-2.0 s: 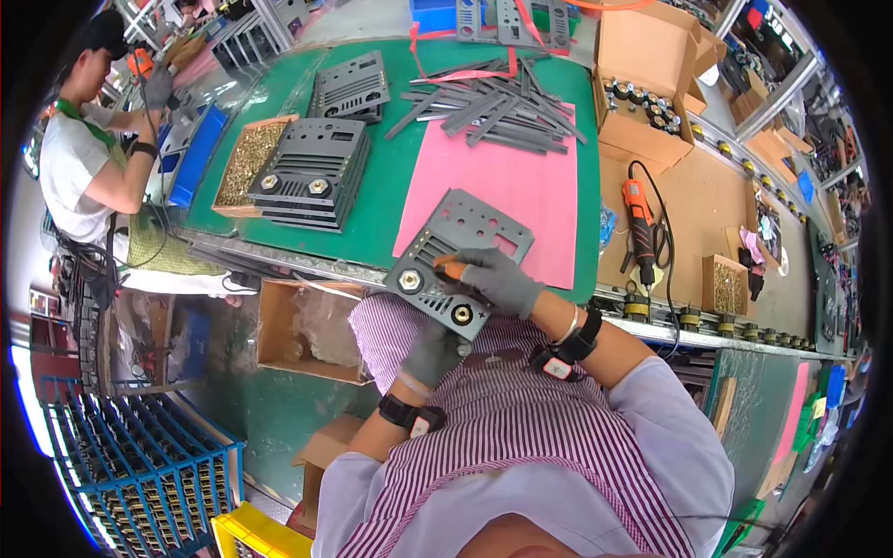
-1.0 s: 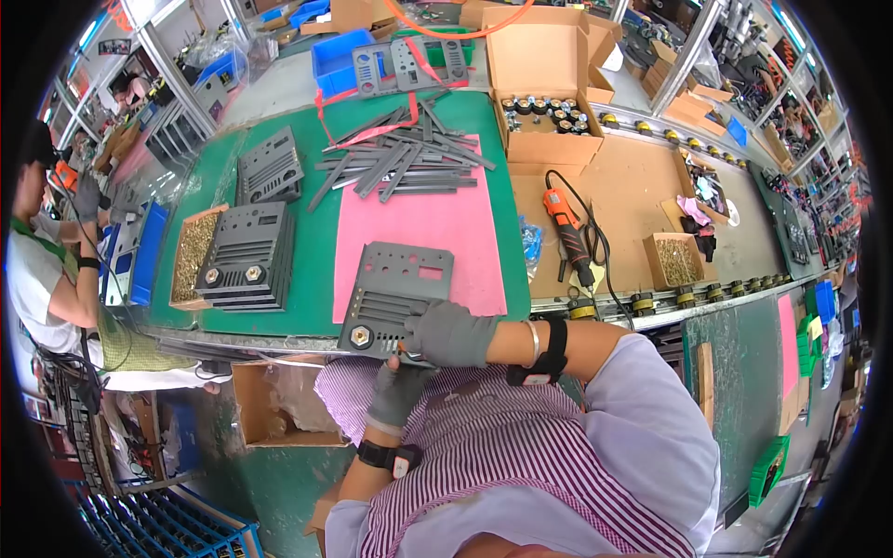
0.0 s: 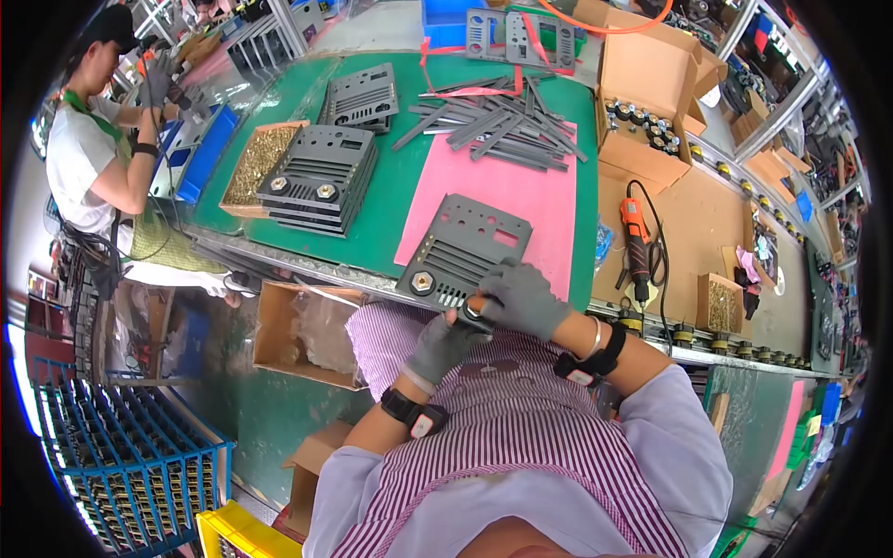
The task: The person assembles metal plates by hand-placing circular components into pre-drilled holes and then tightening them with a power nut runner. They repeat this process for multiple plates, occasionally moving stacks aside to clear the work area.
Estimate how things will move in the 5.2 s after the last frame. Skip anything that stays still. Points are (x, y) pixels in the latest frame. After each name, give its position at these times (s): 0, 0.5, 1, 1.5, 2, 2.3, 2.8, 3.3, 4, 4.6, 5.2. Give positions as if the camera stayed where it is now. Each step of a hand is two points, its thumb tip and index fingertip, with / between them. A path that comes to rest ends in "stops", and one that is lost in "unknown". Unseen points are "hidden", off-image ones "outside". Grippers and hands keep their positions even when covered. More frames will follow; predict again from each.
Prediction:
grey slotted metal plate: (465, 258) (466, 257) (405, 199) stops
grey slotted metal plate: (361, 95) (361, 95) (361, 95) (367, 84) (389, 60) (530, 203) (514, 258) (509, 266) (517, 256) stops
round black connector with nut: (473, 310) (472, 311) (417, 236) stops
round black connector with nut: hidden hidden hidden hidden hidden hidden hidden (570, 196) (537, 296) (503, 311) (488, 319)
round black connector with nut: hidden hidden hidden hidden hidden hidden (605, 119) (544, 191) stops
left hand: (450, 312)/(477, 299) (451, 314)/(479, 305) (410, 253)/(413, 266) (391, 101)/(384, 100) (400, 85)/(411, 70) (524, 269)/(524, 264) (521, 326)/(526, 319) (516, 338)/(511, 325) (538, 317)/(530, 291) (476, 308)/(503, 310) (465, 306)/(495, 305)
right hand: (483, 303)/(489, 291) (493, 312)/(493, 299) (604, 196)/(604, 181) (653, 132)/(656, 132) (644, 124)/(644, 123) (643, 123)/(642, 122) (606, 135)/(595, 112) (567, 199)/(568, 180) (539, 261)/(521, 272) (510, 320)/(508, 291) (500, 329)/(489, 299)

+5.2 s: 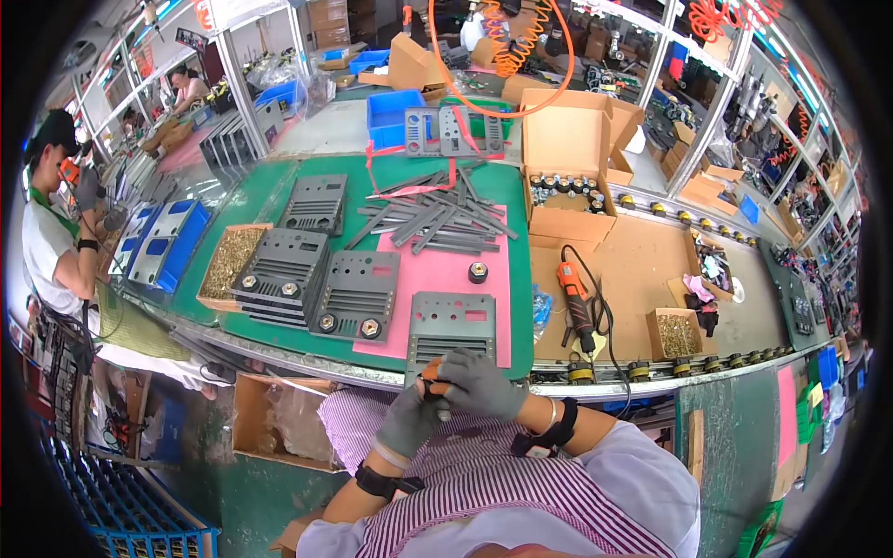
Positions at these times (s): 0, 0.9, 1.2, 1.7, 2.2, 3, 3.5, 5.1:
grey slotted metal plate: (452, 332) (452, 332) (452, 332) (450, 348) (447, 353) (452, 343) stops
left hand: (412, 378)/(440, 375) (409, 380)/(439, 376) (405, 382)/(437, 371) (413, 401)/(424, 400) (400, 401)/(423, 389) (423, 403)/(430, 387) (402, 389)/(427, 380) (428, 401)/(430, 390)
right hand: (445, 393)/(432, 369) (444, 394)/(433, 370) (443, 394)/(432, 370) (440, 384)/(435, 370) (439, 387)/(426, 370) (432, 395)/(421, 387) (423, 387)/(432, 380) (439, 394)/(419, 374)

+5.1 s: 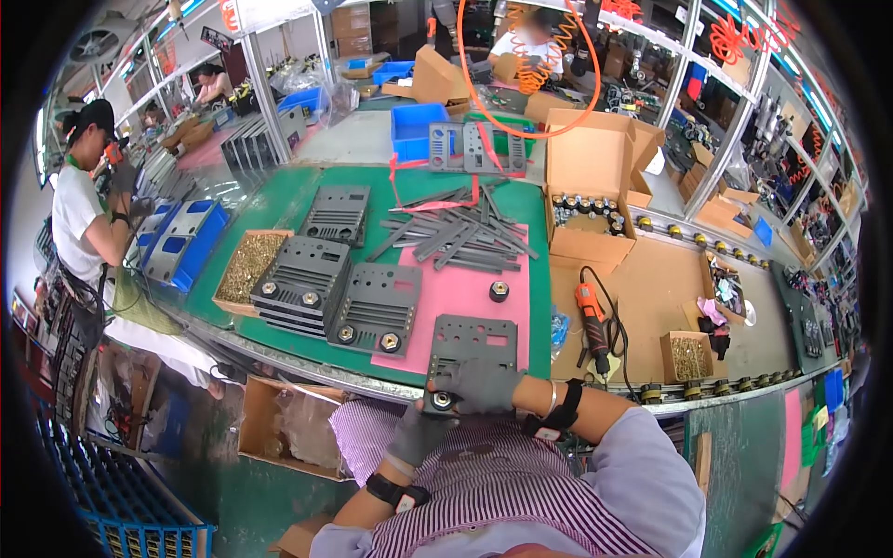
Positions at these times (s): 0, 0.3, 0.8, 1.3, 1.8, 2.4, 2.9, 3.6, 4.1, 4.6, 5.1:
round black connector with nut: (442, 400) (441, 400) (439, 402) (441, 401) (438, 404) (440, 397) (442, 395) (441, 399) (442, 400) (442, 402) (431, 377)
left hand: (445, 417)/(447, 406) (452, 425)/(449, 400) (445, 415)/(442, 395) (450, 426)/(456, 405) (454, 421)/(449, 403) (418, 396)/(439, 387) (434, 401)/(442, 388) (457, 422)/(445, 402) (457, 424)/(449, 405) (446, 418)/(447, 402) (432, 393)/(431, 387)
right hand: (456, 410)/(438, 390) (457, 410)/(434, 390) (457, 405)/(442, 389) (455, 405)/(438, 392) (449, 411)/(430, 396) (460, 401)/(441, 384) (463, 404)/(446, 388) (449, 397)/(450, 386) (447, 400)/(445, 389) (444, 404)/(443, 389) (496, 299)/(492, 278)

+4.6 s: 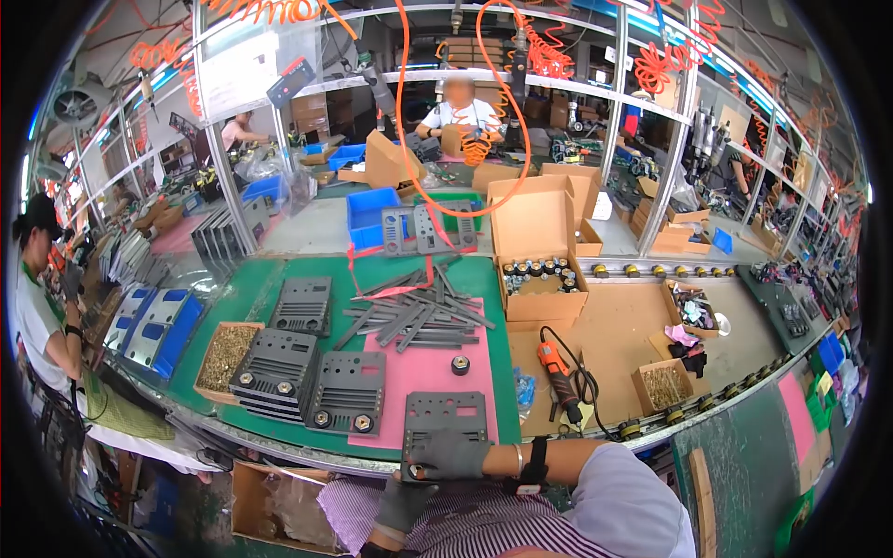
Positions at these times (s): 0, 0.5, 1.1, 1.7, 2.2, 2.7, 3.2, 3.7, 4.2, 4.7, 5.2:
grey slotted metal plate: (445, 432) (430, 424) (429, 416) (429, 416) (429, 416) (429, 416) (429, 416) (429, 416) (432, 424) (429, 440) (425, 440)
round black connector with nut: (417, 472) (403, 451) (404, 454) (404, 454) (404, 454) (404, 454) (404, 454) (404, 454) (402, 460) (391, 464) (392, 461)
round black connector with nut: (460, 365) (458, 364) (470, 342) (439, 434) (417, 456) (424, 455) (421, 468) (420, 476) (434, 488) (440, 482) (441, 478)
left hand: (425, 486)/(425, 471) (407, 465)/(406, 459) (368, 464)/(377, 475) (431, 452)/(428, 436) (421, 461)/(424, 462) (404, 461)/(426, 461) (397, 462)/(423, 462) (392, 466)/(417, 454) (424, 485)/(440, 489) (437, 486)/(444, 486) (422, 486)/(441, 479)
right hand: (420, 473)/(417, 460) (458, 372)/(452, 353) (489, 337)/(470, 331) (449, 414)/(432, 420) (418, 447)/(427, 438) (427, 461)/(424, 439) (433, 472)/(415, 458) (426, 479)/(408, 460) (433, 463)/(419, 449) (436, 462)/(418, 452) (434, 451)/(419, 442)

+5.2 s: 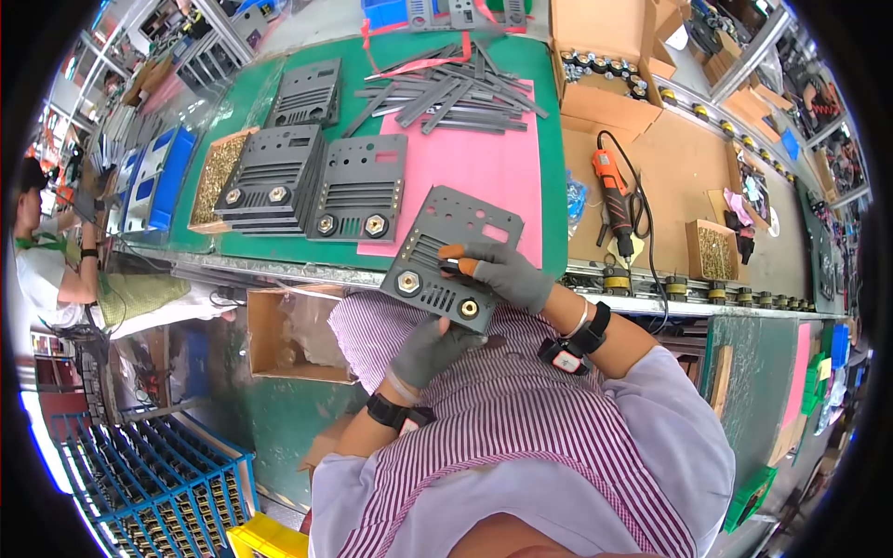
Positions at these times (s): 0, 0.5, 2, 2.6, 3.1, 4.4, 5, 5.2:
grey slotted metal plate: (453, 257) (455, 240) (451, 239) (452, 241) (403, 188) (355, 187) stops
round black connector with nut: (409, 282) (412, 279) (412, 279) (411, 277) (363, 234) (319, 220) stops
round black connector with nut: (469, 308) hidden (474, 294) (474, 290) (429, 232) (369, 217) stops
left hand: (445, 319)/(468, 308) (467, 317)/(480, 306) (449, 303)/(481, 296) (453, 299)/(480, 293) (456, 303)/(476, 296) (264, 120)/(258, 122) (259, 116)/(256, 114) (270, 117)/(262, 120)
right hand: (463, 270)/(444, 256) (489, 307)/(463, 294) (487, 294)/(489, 280) (485, 305)/(476, 269) (437, 259)/(422, 238) (614, 68)/(608, 57) (599, 76)/(597, 71) (595, 79)/(596, 68)

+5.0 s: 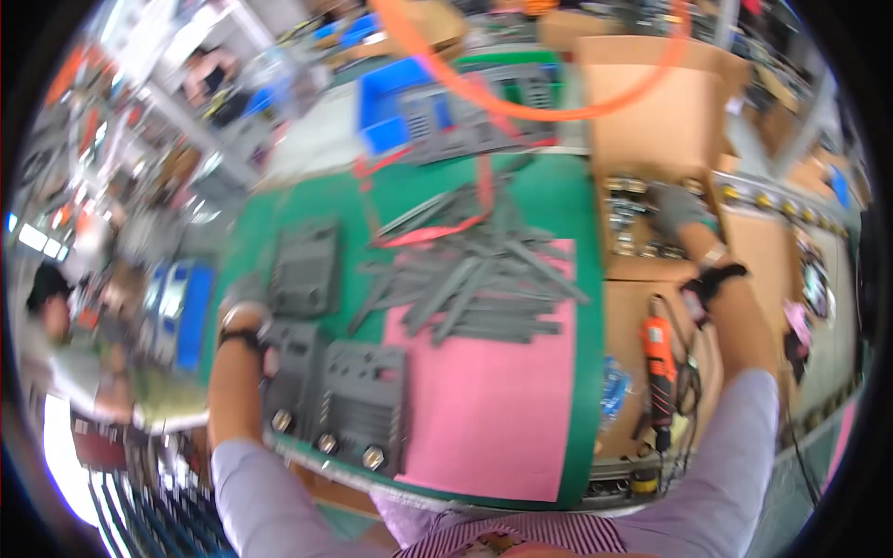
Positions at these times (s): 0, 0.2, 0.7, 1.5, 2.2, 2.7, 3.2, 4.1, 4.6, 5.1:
grey slotted metal plate: (306, 268) (304, 267) (294, 255) (471, 507) (469, 499) (469, 499) (469, 499) (479, 473) (475, 481) (475, 487)
round black connector with nut: hidden hidden hidden (521, 393) outside outside (437, 551) (441, 519) (442, 528) (442, 529)
left hand: (259, 288)/(258, 281) (268, 300)/(262, 297) (245, 267)/(242, 258) (405, 538)/(413, 513) outside outside/(437, 556) (415, 548)/(444, 536) (426, 510)/(440, 508) (440, 531)/(451, 519) (455, 549)/(462, 529)
right hand: (654, 210)/(651, 199) (650, 228)/(652, 205) (649, 226)/(656, 198) (524, 411)/(525, 375) outside/(437, 551) outside/(447, 547) outside/(439, 543) (446, 537)/(445, 517) (443, 538)/(444, 516) (439, 541)/(433, 519)

